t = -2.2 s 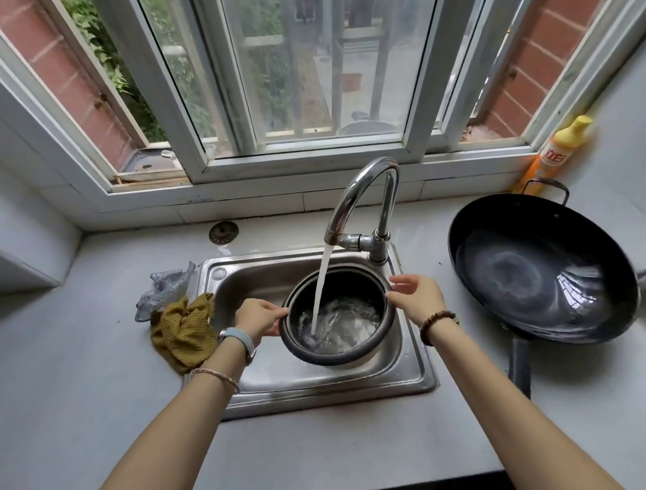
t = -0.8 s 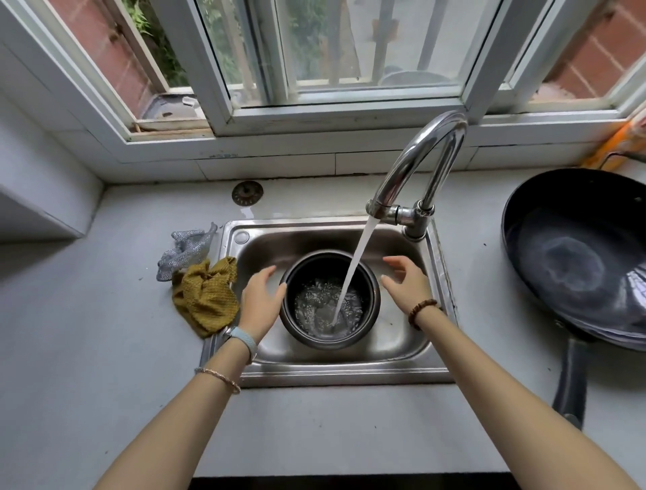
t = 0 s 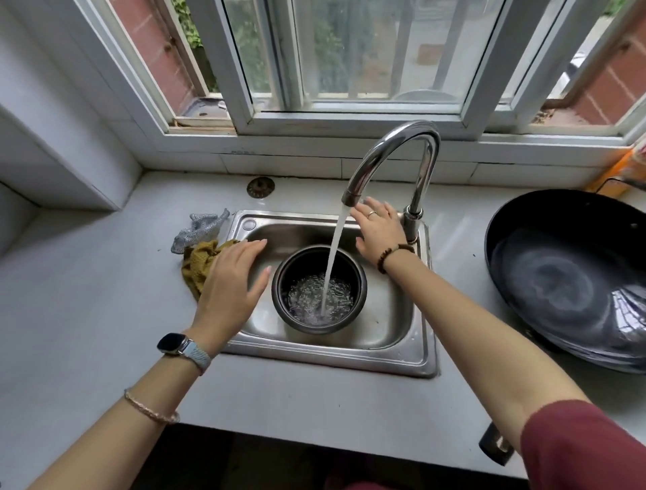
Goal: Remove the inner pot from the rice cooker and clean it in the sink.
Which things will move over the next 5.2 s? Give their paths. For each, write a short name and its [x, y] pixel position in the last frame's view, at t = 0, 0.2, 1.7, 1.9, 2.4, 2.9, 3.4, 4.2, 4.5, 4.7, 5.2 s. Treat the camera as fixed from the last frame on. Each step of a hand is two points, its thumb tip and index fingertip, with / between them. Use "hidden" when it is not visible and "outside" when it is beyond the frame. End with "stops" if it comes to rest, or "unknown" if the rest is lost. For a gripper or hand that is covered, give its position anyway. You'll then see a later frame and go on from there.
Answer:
black-lined inner pot: [319, 289] [319, 289] [319, 289] [317, 290] [315, 291] [307, 255] [296, 245] [290, 234] [280, 236] [267, 239] [249, 250]
left hand: [268, 267]/[263, 242] [267, 272]/[263, 248] [269, 284]/[263, 277] [275, 288]/[266, 283] [276, 292]/[270, 286] [261, 260]/[253, 252] [250, 258]/[238, 250] [235, 264]/[229, 261] [221, 271]/[211, 271] [204, 278]/[192, 279] [182, 295]/[161, 298]
right hand: [360, 238]/[353, 210] [369, 237]/[354, 208] [369, 285]/[376, 279] [361, 293]/[367, 291] [359, 299]/[360, 293] [359, 259]/[358, 260] [353, 258]/[351, 249] [354, 258]/[345, 255] [339, 251]/[348, 253] [336, 255]/[344, 256] [339, 266]/[349, 270]

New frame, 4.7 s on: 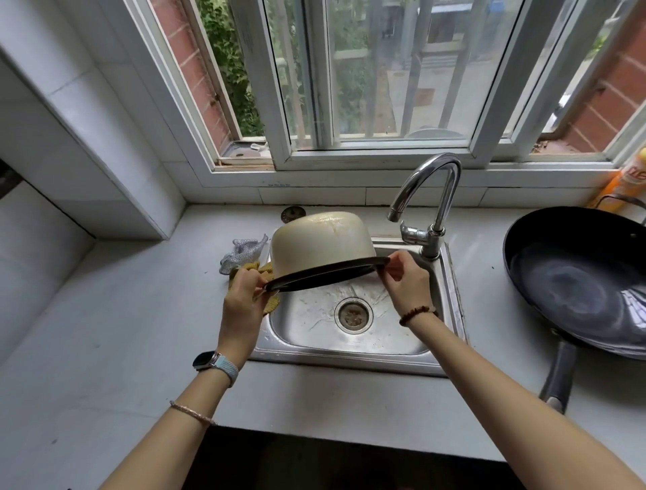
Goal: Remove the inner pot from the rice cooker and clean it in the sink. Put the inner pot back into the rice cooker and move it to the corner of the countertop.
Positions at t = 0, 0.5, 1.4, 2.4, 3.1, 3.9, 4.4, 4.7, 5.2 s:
black-lined inner pot: [324, 252] [321, 256] [332, 245] [311, 253] [275, 239] [405, 360] outside outside hidden
left hand: [270, 286]/[263, 286] [260, 298]/[250, 298] [266, 285]/[254, 290] [248, 295]/[233, 298] [209, 270]/[190, 265] [337, 311]/[341, 306] outside outside outside
right hand: [378, 266]/[386, 266] [390, 270]/[399, 273] [399, 272]/[412, 277] [381, 272]/[394, 276] [350, 244]/[369, 244] [500, 357]/[497, 370] outside unknown

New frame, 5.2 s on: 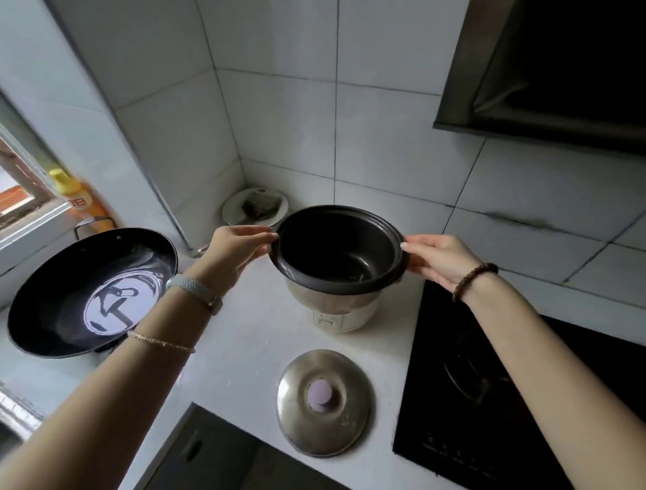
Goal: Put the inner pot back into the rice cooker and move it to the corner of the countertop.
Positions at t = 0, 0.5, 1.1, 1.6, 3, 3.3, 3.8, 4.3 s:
steel lid with purple knob: [323, 401] [323, 401] [323, 401] [323, 401] [325, 401] [325, 353] [327, 306] [336, 245]
left hand: [276, 235]/[271, 230] [286, 230]/[278, 222] [293, 248]/[289, 235] [292, 259]/[282, 241] [246, 374]/[244, 353] [242, 346]/[241, 324] [244, 298]/[245, 279] [246, 275]/[247, 257]
right hand: [403, 248]/[394, 246] [393, 242]/[393, 237] [393, 252]/[394, 248] [393, 262]/[396, 257] [320, 405]/[326, 384] [324, 352]/[333, 326] [315, 289]/[328, 272] [335, 233]/[341, 221]

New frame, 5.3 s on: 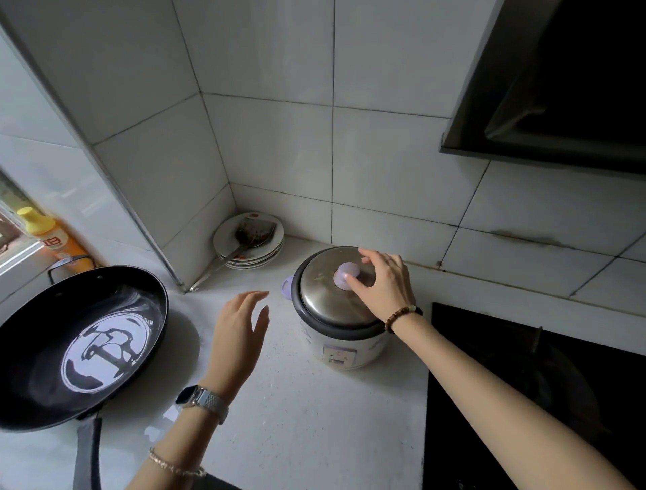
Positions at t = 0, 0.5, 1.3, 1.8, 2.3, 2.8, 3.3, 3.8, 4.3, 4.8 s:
black-lined inner pot: [342, 296] [342, 296] [349, 298] [369, 326] [553, 478] hidden hidden hidden hidden hidden
steel lid with purple knob: [344, 284] [346, 288] [347, 291] [367, 298] [511, 374] outside hidden hidden hidden hidden
white rice cooker body with purple handles: [342, 339] [342, 339] [351, 339] [367, 407] outside hidden hidden hidden hidden hidden
left hand: [266, 312]/[267, 296] [277, 277]/[279, 288] [284, 281]/[287, 301] [283, 281]/[284, 308] [385, 312]/[381, 354] outside outside unknown
right hand: [347, 275]/[359, 254] [418, 292]/[417, 303] [417, 291]/[416, 307] [464, 306]/[453, 328] outside outside unknown

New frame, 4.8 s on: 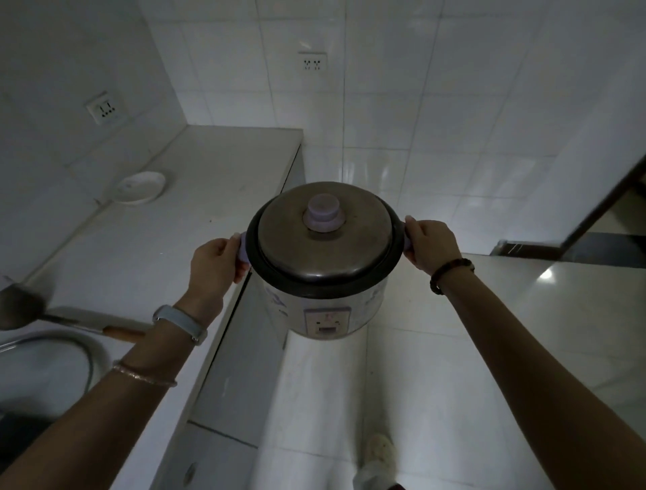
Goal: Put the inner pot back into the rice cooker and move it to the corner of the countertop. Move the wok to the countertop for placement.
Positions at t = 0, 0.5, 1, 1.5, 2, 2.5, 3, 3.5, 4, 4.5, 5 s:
black-lined inner pot: [325, 242] [348, 174] [327, 124] [302, 97] [284, 85] [243, 86] [205, 89] [183, 100] [174, 108] stops
steel lid with purple knob: [324, 228] [348, 161] [326, 113] [300, 88] [279, 77] [238, 80] [200, 83] [178, 95] [169, 103] stops
white rice cooker body with purple handles: [325, 306] [355, 223] [334, 162] [313, 128] [301, 106] [263, 106] [225, 107] [202, 116] [193, 122] stops
left hand: [234, 233]/[245, 262] [272, 174]/[282, 196] [267, 127]/[276, 143] [250, 106]/[260, 118] [237, 112]/[250, 119] [206, 121]/[217, 122] [172, 125]/[182, 124] [159, 136]/[169, 133] [150, 137]/[159, 137] [149, 137]/[147, 142] [171, 116]/[154, 113]
right hand: [409, 224]/[408, 247] [407, 163]/[403, 170] [374, 118]/[376, 121] [339, 91]/[340, 98] [296, 74]/[307, 85] [250, 80]/[261, 88] [215, 80]/[224, 87] [190, 93]/[198, 99] [182, 104]/[190, 110] [183, 98]/[183, 101] [189, 79]/[177, 71]

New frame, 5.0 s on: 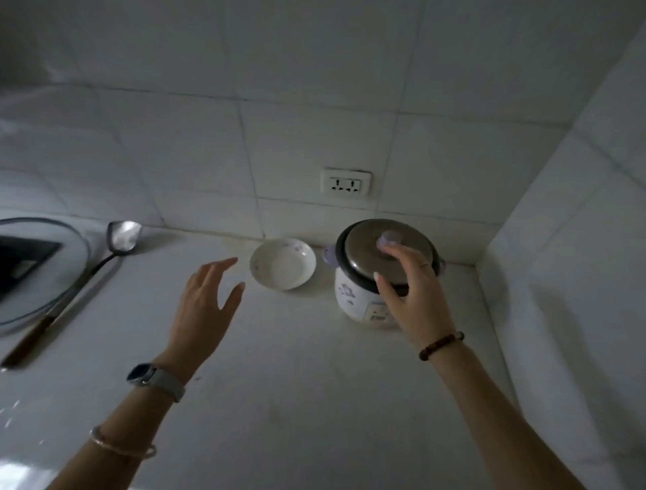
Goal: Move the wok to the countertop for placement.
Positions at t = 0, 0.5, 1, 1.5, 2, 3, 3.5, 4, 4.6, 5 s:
left hand: [242, 286]/[235, 261] outside unknown
right hand: [380, 274]/[384, 247] [159, 333]/[167, 291] outside outside outside outside outside outside outside outside

